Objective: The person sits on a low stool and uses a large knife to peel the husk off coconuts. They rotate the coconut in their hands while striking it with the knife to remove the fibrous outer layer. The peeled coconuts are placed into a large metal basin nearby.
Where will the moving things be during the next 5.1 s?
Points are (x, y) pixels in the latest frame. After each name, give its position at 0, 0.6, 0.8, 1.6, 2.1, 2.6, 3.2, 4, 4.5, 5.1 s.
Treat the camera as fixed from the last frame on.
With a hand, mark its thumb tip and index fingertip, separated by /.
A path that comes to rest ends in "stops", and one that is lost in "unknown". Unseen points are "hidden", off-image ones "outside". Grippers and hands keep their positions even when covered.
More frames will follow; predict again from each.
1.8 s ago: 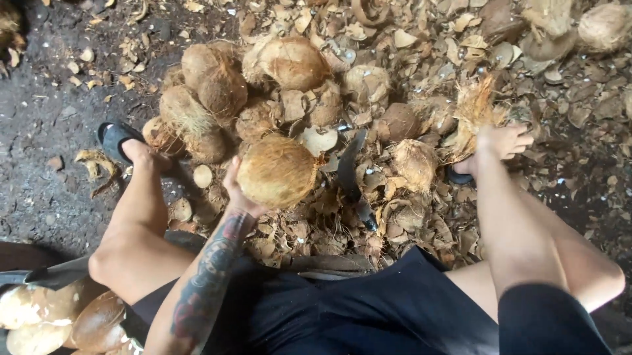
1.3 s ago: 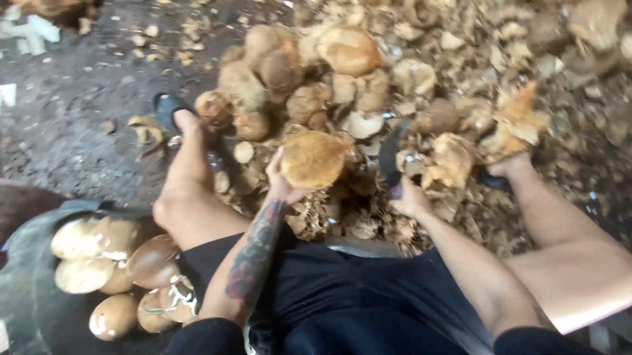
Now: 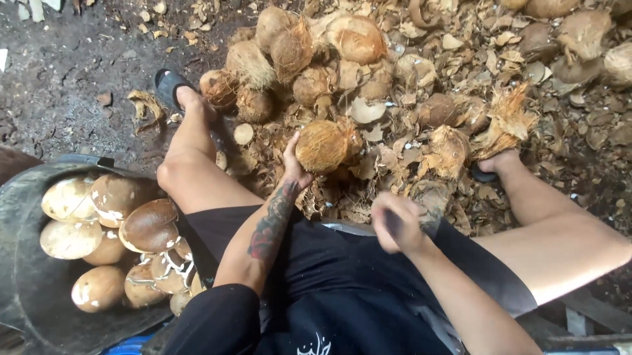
brown coconut: (323, 146) (325, 151) (324, 142) (325, 150) (326, 146) (327, 145) (331, 157) (332, 155) (321, 154) (323, 159)
large knife with dark handle: (420, 212) (361, 177) (398, 186) (451, 197) (447, 179) (414, 146) (433, 223) (375, 174) (362, 185) (357, 187)
left hand: (296, 132)/(317, 132) (302, 133)/(320, 128) (291, 126)/(321, 123) (307, 128)/(325, 127) (306, 127)/(323, 125) (304, 125)/(322, 123) (319, 134)/(332, 129) (314, 137)/(332, 136) (300, 136)/(316, 138) (308, 135)/(324, 138)
right hand: (367, 210)/(368, 215) (367, 213)/(367, 217) (383, 211)/(382, 213) (376, 222)/(381, 229) (377, 217)/(386, 222) (378, 213)/(381, 213) (371, 226)/(370, 231) (377, 220)/(380, 224) (359, 216)/(365, 200) (362, 221)/(362, 227)

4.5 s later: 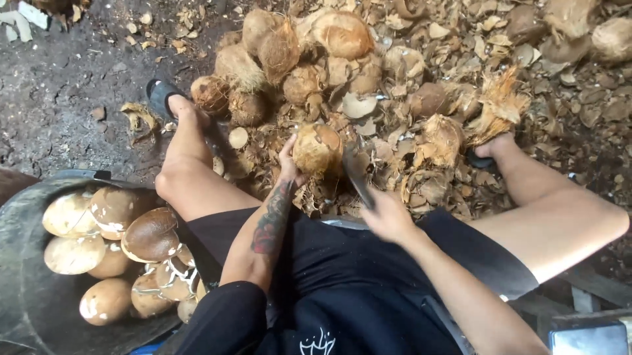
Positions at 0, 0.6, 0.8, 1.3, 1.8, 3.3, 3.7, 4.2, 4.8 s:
large knife with dark handle: (357, 176) (352, 179) (371, 177) (358, 176) (468, 237) (379, 178) (352, 173) (471, 194) (395, 189)
left hand: (294, 134)/(311, 134) (302, 131)/(319, 133) (300, 133)/(320, 134) (292, 132)/(316, 132) (296, 138)/(314, 136) (300, 125)/(319, 124) stops
right hand: (359, 208)/(364, 191) (363, 213)/(364, 219) (369, 209)/(376, 219) (365, 217)/(369, 222) (373, 214)/(374, 222) (375, 202)/(376, 208) (359, 203)/(364, 209) (378, 216)/(383, 223) (363, 218)/(367, 226)

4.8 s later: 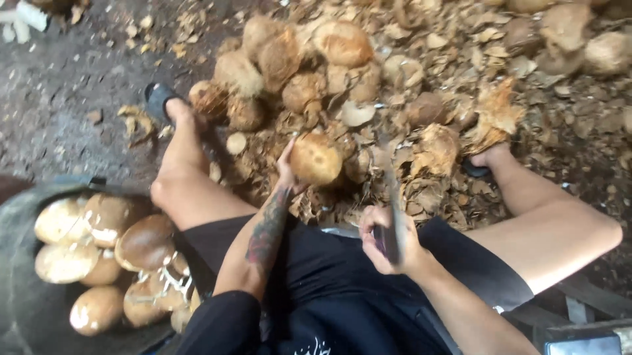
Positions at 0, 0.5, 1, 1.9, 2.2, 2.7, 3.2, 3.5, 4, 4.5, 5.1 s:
large knife with dark handle: (393, 202) (381, 167) (388, 186) (358, 171) (423, 210) (442, 205) (357, 198) (367, 178) (365, 168) (370, 179) (363, 201)
left hand: (293, 136)/(314, 136) (284, 136)/(305, 136) (283, 138)/(303, 139) (285, 142)/(309, 136) (289, 135)/(307, 134) (301, 145)/(315, 150) (307, 143)/(317, 148) (306, 133)/(320, 137) (299, 143)/(311, 146) (306, 138)/(319, 140) (288, 134)/(305, 131)
right hand: (361, 231)/(365, 240) (375, 210)/(375, 211) (380, 206)/(384, 223) (339, 203)/(342, 201) (388, 227)/(401, 222) (372, 217)/(381, 224) (369, 227)/(368, 222) (375, 216)/(379, 214) (370, 211)/(373, 201) (365, 220)/(371, 219) (360, 220)/(361, 222)

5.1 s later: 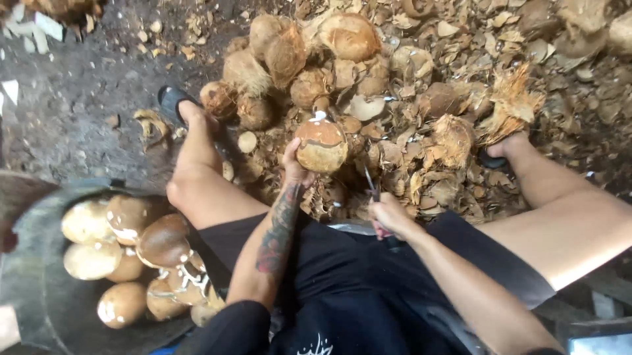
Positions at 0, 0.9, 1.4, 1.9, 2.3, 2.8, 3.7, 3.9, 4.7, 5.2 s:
large knife with dark handle: (374, 195) (444, 185) (411, 146) (351, 175) (353, 171) (423, 202) (356, 179) (357, 183) (397, 158) (382, 177)
right hand: (371, 214)/(372, 216) (380, 200)/(388, 211) (381, 193)/(383, 176) (365, 218)/(366, 203) (357, 206)/(361, 187) (381, 218)/(394, 226) (363, 219)/(365, 221) (347, 222)/(351, 220) (381, 202)/(384, 215) (375, 204)/(383, 217)

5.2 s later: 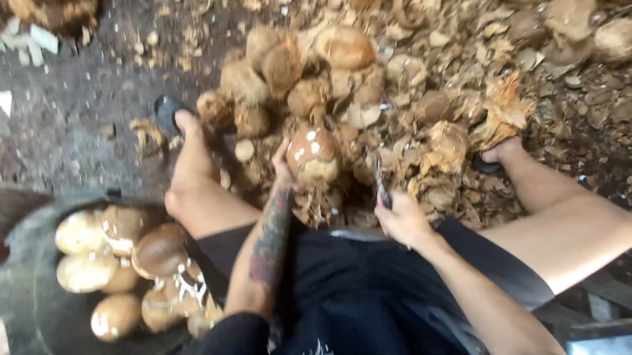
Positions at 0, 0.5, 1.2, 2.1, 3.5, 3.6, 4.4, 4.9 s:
brown coconut: (314, 156) (313, 158) (318, 157) (324, 165) (320, 160) (315, 154) (322, 165) (315, 159)
large knife with dark handle: (381, 182) (382, 185) (359, 189) (341, 200) (384, 189) (382, 167) (459, 219) (406, 149)
left hand: (290, 136)/(311, 135) (289, 129)/(311, 131) (292, 141)/(312, 137) (310, 140)/(322, 148) (281, 138)/(320, 137) (283, 131)/(318, 132) (304, 144)/(318, 149) (297, 136)/(312, 141)
right hand: (375, 209)/(383, 223) (378, 206)/(383, 222) (357, 233)/(359, 233) (375, 228)/(367, 201) (377, 206)/(380, 210) (377, 197)/(378, 199) (372, 219)/(383, 229) (375, 197)/(373, 200)

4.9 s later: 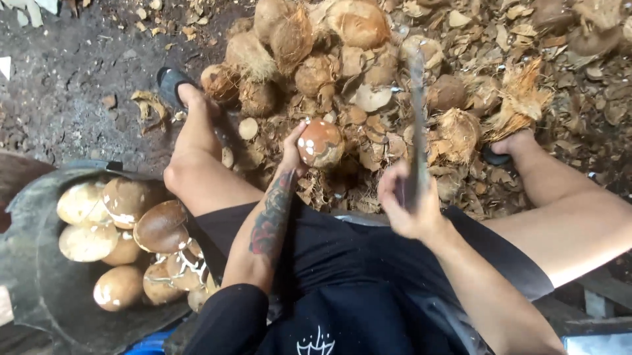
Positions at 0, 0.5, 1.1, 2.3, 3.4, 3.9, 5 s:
large knife with dark handle: (417, 138) (359, 165) (380, 184) (380, 178) (388, 158) (377, 173) (379, 172)
right hand: (381, 186)/(380, 189) (370, 207)/(368, 202) (373, 203)/(373, 205) (374, 195)/(379, 217) (382, 195)/(383, 198) (374, 196)/(377, 202) (375, 194)/(380, 207)

